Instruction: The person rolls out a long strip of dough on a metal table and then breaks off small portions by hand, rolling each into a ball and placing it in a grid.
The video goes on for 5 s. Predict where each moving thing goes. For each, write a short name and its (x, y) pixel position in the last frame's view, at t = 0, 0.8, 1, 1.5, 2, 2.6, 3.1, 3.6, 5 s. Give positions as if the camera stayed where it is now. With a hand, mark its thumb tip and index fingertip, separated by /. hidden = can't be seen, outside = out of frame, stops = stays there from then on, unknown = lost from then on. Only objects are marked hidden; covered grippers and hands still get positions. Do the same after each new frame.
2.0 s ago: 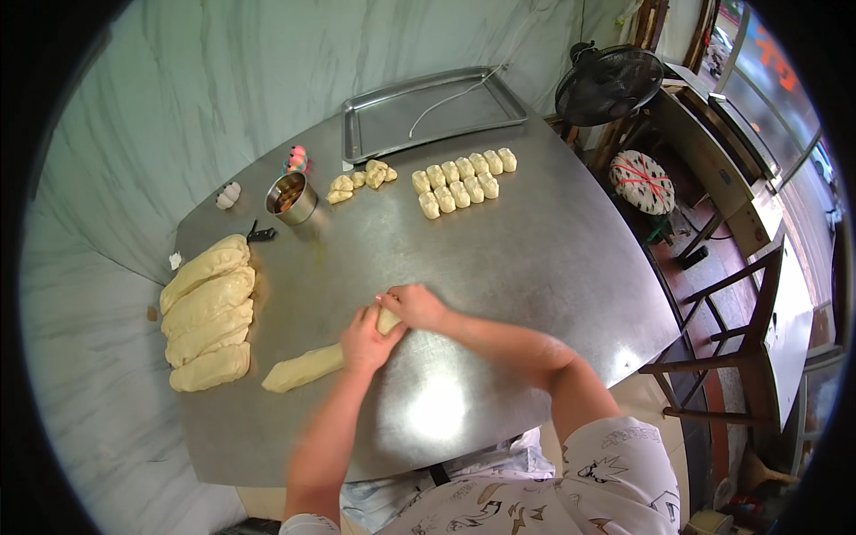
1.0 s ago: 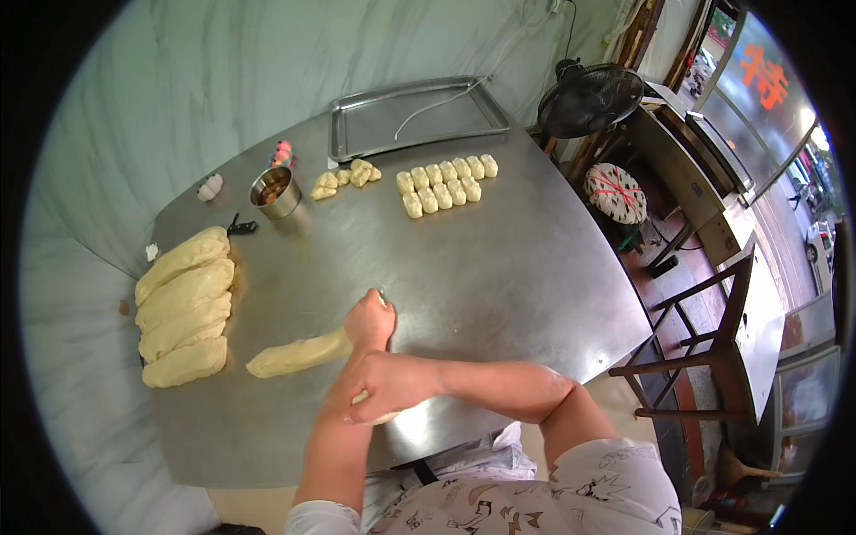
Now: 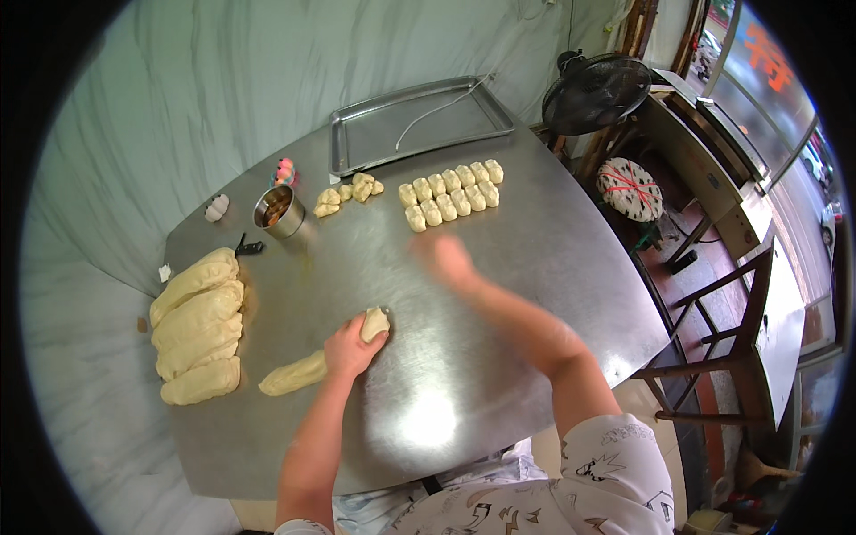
long dough strip: (318, 365) (326, 368) (326, 368) (316, 373) (313, 368) (323, 370) (334, 367) (326, 367) (335, 368)
small dough portion: hidden hidden hidden (500, 203) (485, 192) (500, 192) stops
small dough portion: hidden hidden hidden hidden hidden hidden hidden (433, 279) (422, 243)
left hand: (381, 342)/(360, 322) (387, 330)/(375, 324) (387, 329)/(376, 326) (378, 361)/(351, 333) (378, 345)/(358, 326) (392, 341)/(369, 317) (390, 332)/(382, 328) (391, 347)/(362, 321) (395, 331)/(385, 324)
right hand: (408, 249)/(416, 250) (368, 312)/(374, 320) (370, 327)/(375, 329) (503, 193)/(504, 189) (484, 184)/(497, 182) (371, 313)/(375, 318) (376, 313)/(384, 321) (423, 272)/(424, 268) (377, 311)/(382, 323)

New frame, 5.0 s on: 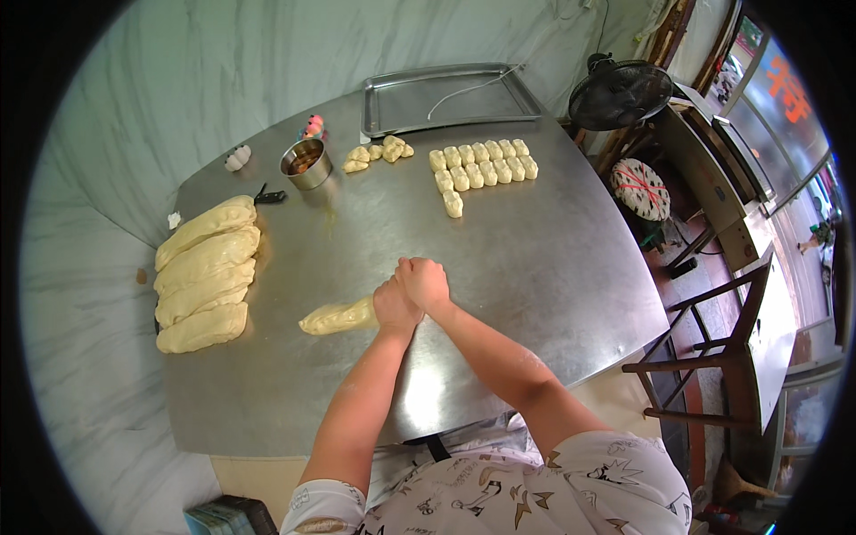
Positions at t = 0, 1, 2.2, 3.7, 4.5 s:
left hand: (417, 284)/(409, 276) (413, 302)/(395, 280) (427, 283)/(418, 276) (433, 289)/(419, 269) (424, 271)/(411, 264)
right hand: (404, 261)/(406, 274) (469, 190)/(475, 195) (418, 261)/(422, 271) (421, 260)/(420, 270) (414, 276)/(410, 274)

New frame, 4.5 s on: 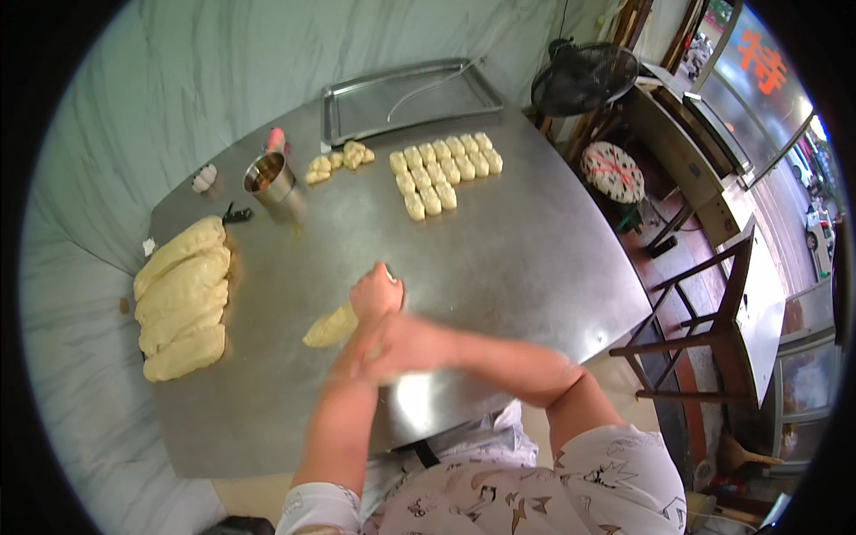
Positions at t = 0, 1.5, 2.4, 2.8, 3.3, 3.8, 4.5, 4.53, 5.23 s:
long dough strip: (338, 322) (358, 318) (389, 298) (394, 286) (369, 318) (374, 315) (403, 293) (404, 292) (374, 315)
small dough portion: (376, 358) (471, 191) stops
left hand: (398, 276)/(385, 270) (414, 284)/(400, 270) (408, 308)/(381, 285) (408, 298)/(385, 278) (426, 289)/(412, 270) (424, 283)/(415, 279) (416, 304)/(392, 281) (416, 303)/(393, 281) (434, 295)/(417, 271)
right hand: (385, 284)/(382, 282) (397, 261)/(400, 276) (493, 192)/(491, 187) (472, 180)/(482, 181) (412, 261)/(413, 269) (414, 265)/(419, 274) (500, 172)/(505, 173) (498, 172)/(504, 174) (415, 264)/(416, 270)

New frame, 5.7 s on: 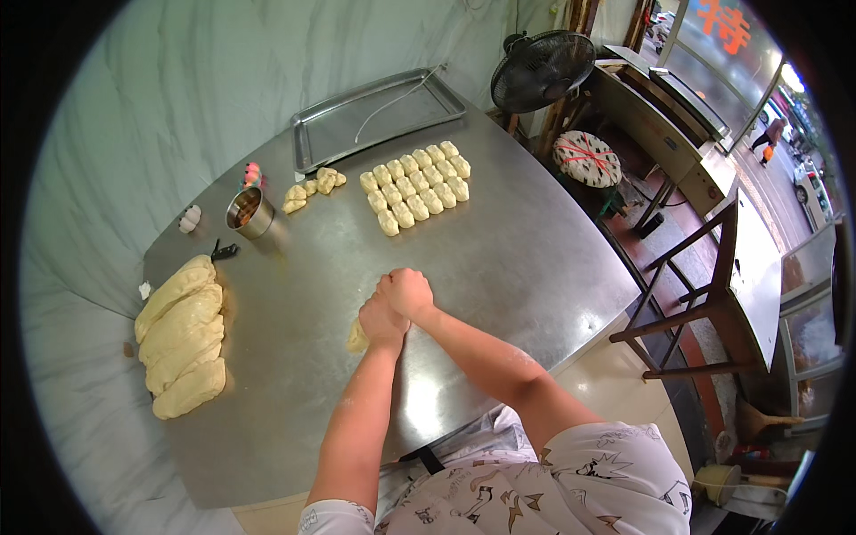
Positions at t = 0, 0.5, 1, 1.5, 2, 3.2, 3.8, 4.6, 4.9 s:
long dough strip: (357, 336) (353, 335) (385, 308) (396, 312) (364, 337) (393, 306) (388, 305) (380, 302) (377, 314)
small dough portion: hidden (438, 252) (467, 186) stops
small dough portion: hidden hidden hidden hidden hidden hidden hidden (402, 313) (416, 240)
left hand: (403, 300)/(389, 289) (399, 297)/(373, 282) (396, 318)/(373, 305) (412, 308)/(387, 288) (406, 304)/(390, 295) (405, 317)/(380, 307) (397, 311)/(381, 300) (391, 301)/(374, 296) (392, 323)/(365, 312)
right hand: (384, 278)/(389, 288) (432, 245)/(423, 240) (463, 176)/(470, 179) (379, 284)/(386, 286) (384, 284)/(391, 295) (394, 231)/(405, 230) (374, 292)/(381, 302) (388, 299)/(386, 302) (413, 226)/(417, 224)

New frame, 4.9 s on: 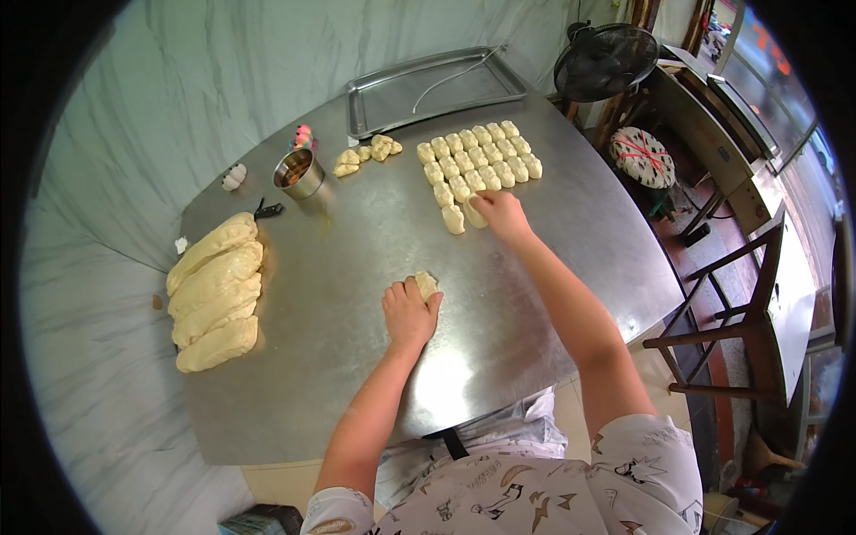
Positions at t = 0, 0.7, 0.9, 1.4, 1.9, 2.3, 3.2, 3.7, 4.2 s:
long dough strip: (425, 285) (445, 289) hidden hidden hidden hidden (395, 293) (395, 280) (404, 252)
small dough portion: hidden hidden hidden hidden hidden hidden (485, 230) (487, 206) (487, 203)
left hand: (440, 296)/(413, 281) (460, 298)/(435, 264) (454, 295)/(435, 270) (439, 303)/(424, 273) (438, 300)/(426, 285) (440, 299)/(423, 280) (408, 292)/(393, 295) (398, 283)/(391, 278) (403, 256)/(398, 254)
right hand: (474, 200)/(476, 198) (438, 263)/(443, 267) (438, 266)/(437, 270) (424, 270)/(426, 280) (423, 267)/(426, 275) (426, 266)/(423, 280) (479, 216)/(473, 215) (484, 194)/(492, 198) (495, 254)/(498, 238)

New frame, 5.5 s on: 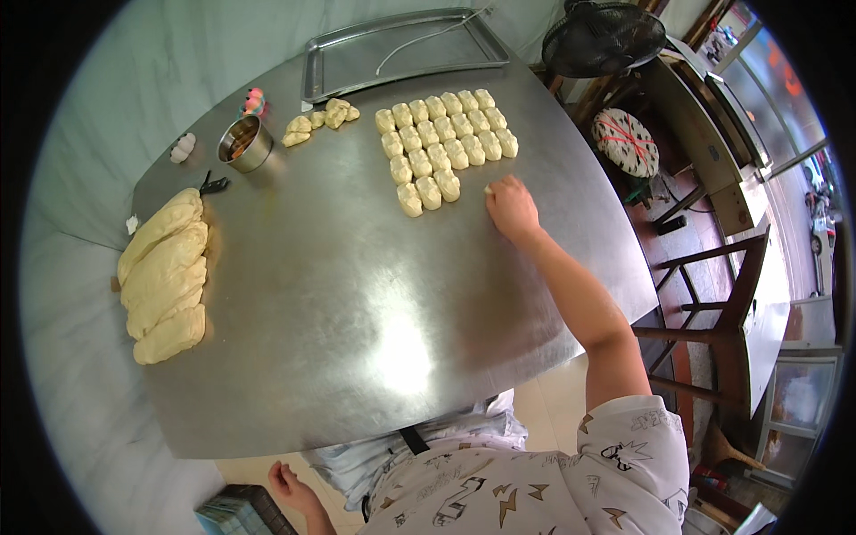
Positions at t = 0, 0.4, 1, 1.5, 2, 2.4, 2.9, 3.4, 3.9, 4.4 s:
long dough strip: (488, 191) (481, 186) (555, 229) (404, 309) (374, 290) (237, 280) (261, 336) (385, 209) (413, 227) (334, 138)
left hand: (285, 468)/(282, 463) (333, 494)/(331, 491) (346, 498)/(346, 499) (368, 515)/(367, 513) (242, 454)/(232, 450) (221, 407)/(204, 407) (221, 411)/(206, 410) (218, 412)/(204, 409) (217, 416)/(204, 411) (218, 420)/(206, 414)
right hand: (494, 190)/(494, 187) (491, 192)/(485, 185) (556, 232)/(552, 225) (410, 319)/(402, 310) (381, 293)/(378, 285) (238, 282)/(237, 278) (264, 326)/(262, 330) (395, 212)/(388, 208) (418, 228)/(414, 224) (341, 139)/(339, 135)

